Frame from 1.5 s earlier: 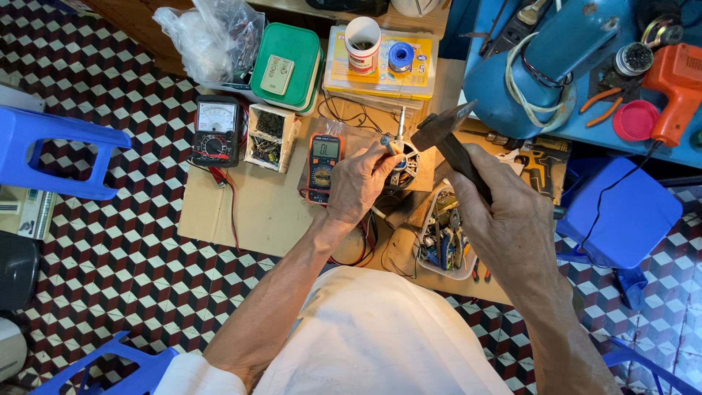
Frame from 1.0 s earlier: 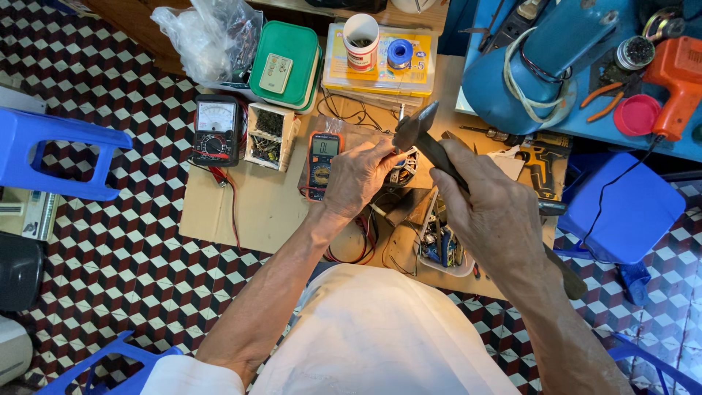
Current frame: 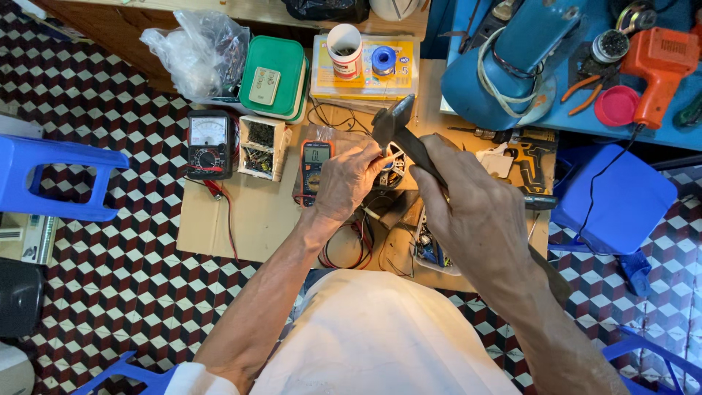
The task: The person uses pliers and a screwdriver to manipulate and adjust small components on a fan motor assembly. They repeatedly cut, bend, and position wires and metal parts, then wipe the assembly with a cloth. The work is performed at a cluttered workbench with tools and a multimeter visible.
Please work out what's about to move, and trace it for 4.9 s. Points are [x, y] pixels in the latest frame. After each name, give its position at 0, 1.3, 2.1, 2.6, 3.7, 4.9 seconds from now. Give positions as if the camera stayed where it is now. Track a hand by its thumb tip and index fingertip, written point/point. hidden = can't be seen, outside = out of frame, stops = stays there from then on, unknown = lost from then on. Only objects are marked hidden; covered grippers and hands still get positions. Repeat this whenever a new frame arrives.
hammer with dark wooden handle: [419, 154] [441, 160] [434, 164] [441, 159] [414, 171] [417, 172]
thin metal punch rod: hidden [365, 150] [382, 149] [386, 151] hidden hidden
right hand: [421, 173]/[429, 140] [435, 178]/[442, 147] [430, 184]/[440, 153] [426, 181]/[437, 143] [411, 187]/[420, 161] [416, 190]/[424, 163]

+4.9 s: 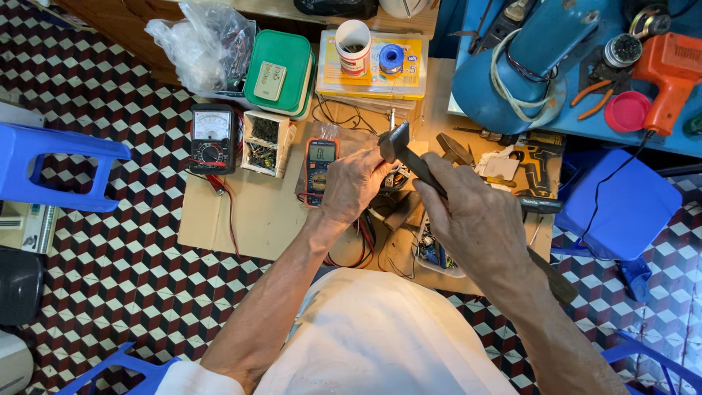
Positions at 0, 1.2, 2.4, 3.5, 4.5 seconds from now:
hammer with dark wooden handle: [422, 170] [438, 165] [465, 244] [439, 209] [458, 244]
thin metal punch rod: hidden [384, 152] [334, 140] [341, 137] [386, 151]
left hand: [395, 164]/[390, 154] [390, 162]/[382, 156] [342, 141]/[345, 144] [350, 152]/[348, 148] [397, 157]/[389, 151]
right hand: [420, 188]/[429, 161] [436, 188]/[444, 157] [458, 253]/[474, 246] [428, 205]/[451, 190] [453, 252]/[465, 241]

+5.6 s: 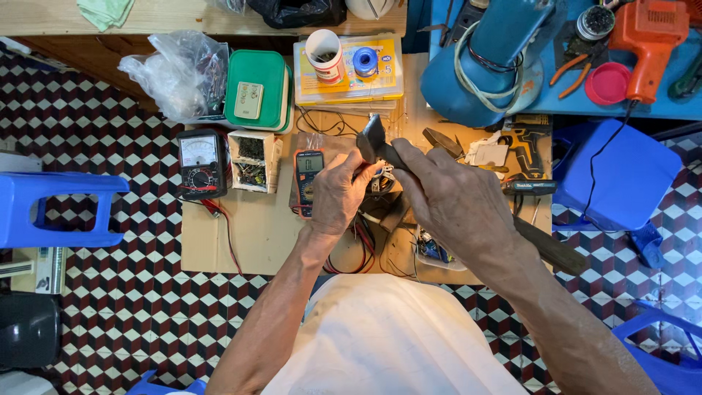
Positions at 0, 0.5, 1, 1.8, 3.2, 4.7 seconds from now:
hammer with dark wooden handle: [397, 160] [399, 164] [394, 168] [478, 216] [491, 248] [491, 248]
thin metal punch rod: hidden hidden hidden [289, 166] [331, 178] [318, 185]
fan motor assembly: [378, 182] [378, 182] [378, 182] [378, 182] [415, 167] [383, 159]
left hand: [380, 166]/[365, 163] [376, 168]/[367, 154] [375, 169]/[371, 151] [302, 167]/[301, 165] [331, 190]/[326, 182] [352, 129]/[382, 136]
right hand: [395, 176]/[397, 140] [393, 182]/[396, 142] [397, 192]/[401, 157] [472, 222]/[477, 198] [395, 165]/[432, 146] [415, 154]/[412, 146]

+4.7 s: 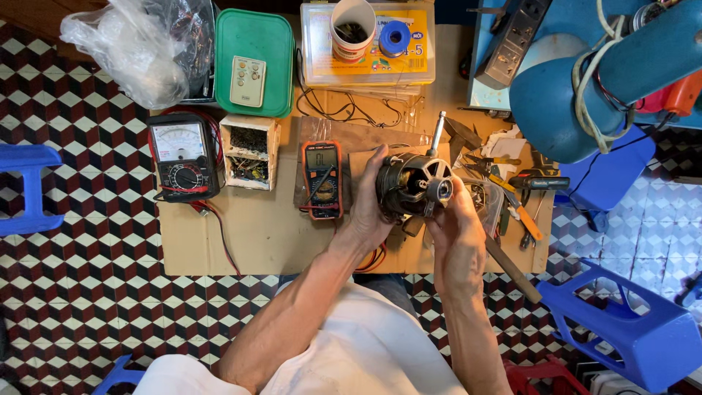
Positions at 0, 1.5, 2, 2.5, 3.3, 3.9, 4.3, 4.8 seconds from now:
fan motor assembly: [415, 187] [456, 221] [421, 208] [414, 201] [395, 200] stops
small bronze bushing: hidden hidden [438, 215] [445, 214] [458, 212] [482, 191] [489, 188] [502, 190]
left hand: [381, 149]/[417, 161] [449, 233]/[400, 167] [389, 173]/[396, 174] [386, 170]/[383, 182] [383, 197]/[376, 174] [480, 198]/[480, 186] [477, 194]/[481, 183] [493, 193]/[496, 187]
right hand: [464, 197]/[449, 174] [430, 189]/[407, 179] [451, 201]/[435, 189] [447, 204]/[441, 181] [490, 200]/[458, 180] [520, 185]/[481, 170] [497, 200]/[497, 185] [506, 203]/[509, 188]

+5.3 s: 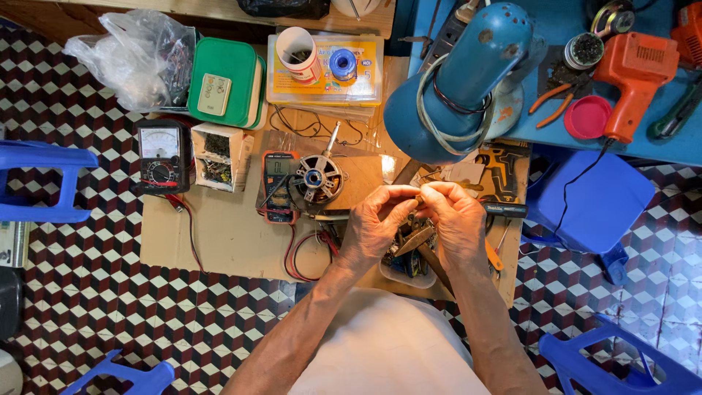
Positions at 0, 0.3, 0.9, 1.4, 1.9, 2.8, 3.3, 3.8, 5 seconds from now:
small bronze bushing: [420, 195] [413, 204] [377, 210] [392, 206] [398, 195] [416, 188] [419, 187] [421, 180] [413, 182]
small white cloth: hidden hidden hidden hidden hidden [413, 180] [417, 197] [429, 193] [432, 194]
left hand: [411, 204]/[414, 194] [403, 206]/[411, 192] [365, 216]/[373, 206] [379, 216]/[385, 203] [386, 197]/[394, 195] [406, 185]/[413, 186] [412, 187]/[416, 191] [425, 189]/[418, 172] [417, 188]/[412, 178]
right hand: [429, 189]/[425, 187] [437, 204]/[433, 203] [426, 188]/[425, 184] [416, 185]/[419, 185] [426, 187]/[431, 189] [431, 188]/[420, 181] [423, 194]/[426, 180] [436, 188]/[432, 173] [448, 180]/[442, 165]

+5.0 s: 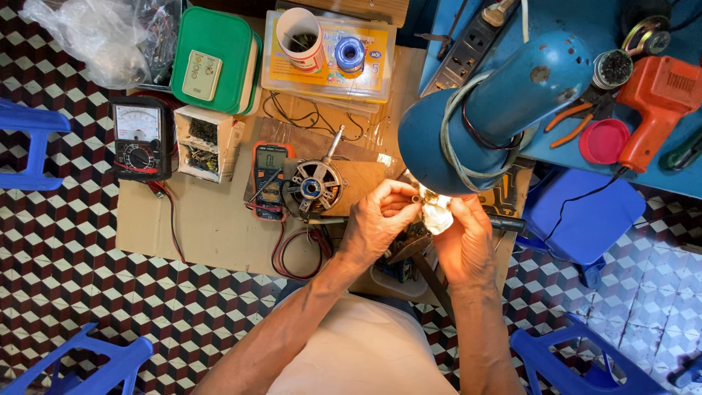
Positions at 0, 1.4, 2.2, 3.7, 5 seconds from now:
small bronze bushing: [417, 199] [425, 200] hidden [421, 191] [324, 260]
small white cloth: [435, 213] [441, 213] [421, 198] [425, 210] [367, 271]
left hand: [420, 207]/[416, 194] [424, 210]/[421, 197] [422, 207]/[422, 195] [416, 202]/[419, 187] [326, 269]/[322, 259]
right hand: [456, 201]/[450, 181] [454, 197]/[447, 193] [439, 199]/[431, 194] [430, 198]/[428, 191] [371, 261]/[371, 246]

